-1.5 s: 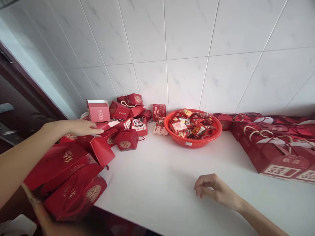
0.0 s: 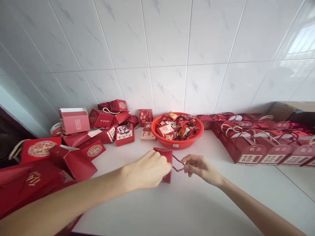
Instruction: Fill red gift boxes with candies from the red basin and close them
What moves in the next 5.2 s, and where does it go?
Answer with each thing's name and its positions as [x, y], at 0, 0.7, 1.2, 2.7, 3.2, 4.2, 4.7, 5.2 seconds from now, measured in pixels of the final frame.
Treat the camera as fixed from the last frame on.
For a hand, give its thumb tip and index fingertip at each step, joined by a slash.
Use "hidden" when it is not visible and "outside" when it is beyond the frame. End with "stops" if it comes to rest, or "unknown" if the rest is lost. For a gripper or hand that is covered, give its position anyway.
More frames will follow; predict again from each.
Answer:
small red gift box with gold emblem and cord handles: [164, 164] [183, 158] [184, 160] [175, 166] [177, 164] [173, 163] stops
left hand: [155, 168]/[158, 174] [181, 170]/[178, 179] [185, 163]/[181, 168] [175, 177]/[172, 158] [182, 169]/[177, 158] [171, 136]/[171, 136] [180, 143]/[175, 140] [183, 141]/[182, 140]
right hand: [183, 167]/[181, 166] [183, 162]/[186, 167] [195, 161]/[195, 163] [181, 172]/[189, 163] [185, 166]/[193, 161] [188, 144]/[196, 150] [178, 125]/[181, 129] [180, 125]/[184, 129]

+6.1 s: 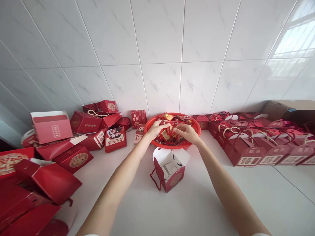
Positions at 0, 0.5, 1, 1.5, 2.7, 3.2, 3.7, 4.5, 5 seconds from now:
left hand: [173, 124]/[171, 122] [167, 119]/[169, 120] [177, 116]/[183, 120] [170, 131]/[169, 126] [172, 119]/[169, 121] [174, 120]/[174, 121] [168, 136]/[172, 135] [172, 126]/[170, 125] [174, 125]/[173, 121]
right hand: [172, 129]/[175, 131] [179, 128]/[182, 127] [179, 119]/[178, 122] [182, 122]/[184, 122] [181, 120]/[184, 122] [178, 123]/[180, 124] [182, 120]/[183, 120] [182, 119]/[182, 120] [180, 120]/[180, 121]

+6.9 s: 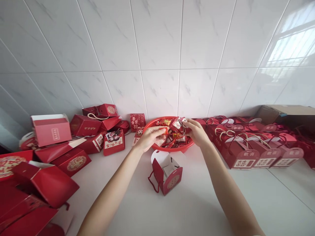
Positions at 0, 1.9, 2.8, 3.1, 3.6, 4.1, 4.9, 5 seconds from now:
small red gift box with gold emblem and cord handles: [167, 174] hidden [166, 177] [165, 185] [166, 177] stops
right hand: [182, 121]/[181, 123] [163, 156]/[157, 155] [179, 173]/[181, 159] [179, 181]/[178, 162] [178, 173]/[176, 158] [172, 187]/[169, 172] [172, 172]/[176, 164] [173, 174]/[174, 165]

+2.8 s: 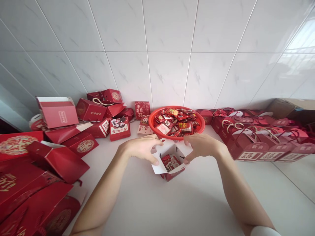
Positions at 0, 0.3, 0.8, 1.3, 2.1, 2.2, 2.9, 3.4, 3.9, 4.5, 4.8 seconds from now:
small red gift box with gold emblem and cord handles: [171, 164] [171, 170] [172, 164] [172, 164] [173, 165] [173, 165] [176, 168] [178, 170] [179, 165] [182, 154] [180, 164]
left hand: [158, 164]/[162, 145] [159, 172]/[162, 154] [170, 167]/[165, 151] [167, 158]/[174, 141] [174, 159]/[166, 158] [173, 161]/[167, 157] [170, 167]/[174, 163] [171, 168]/[176, 165] [170, 157]/[179, 147] [175, 131]/[180, 124] [183, 142]/[187, 126]
right hand: [185, 161]/[187, 148] [185, 168]/[184, 151] [185, 160]/[182, 147] [179, 173]/[176, 159] [178, 159]/[182, 153] [179, 161]/[180, 153] [186, 160]/[189, 158] [188, 152]/[193, 150] [184, 152]/[189, 150] [180, 144]/[185, 137] [181, 142]/[185, 134]

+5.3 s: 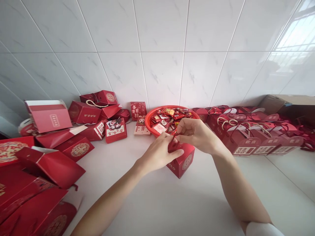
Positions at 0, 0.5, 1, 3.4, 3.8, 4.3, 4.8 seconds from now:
pinkish-red gift box with arched flaps: [50, 116] [50, 116] [50, 116] [50, 116] [50, 116] [63, 104] [75, 93]
left hand: [183, 149]/[176, 146] [178, 157]/[177, 153] [178, 150]/[177, 142] [170, 145]/[168, 137] [118, 110]/[114, 110] unknown
right hand: [176, 139]/[179, 135] [176, 146]/[174, 143] [178, 139]/[180, 136] [259, 128]/[258, 125] [193, 162]/[191, 165] [195, 159]/[194, 164] [193, 159]/[192, 163]

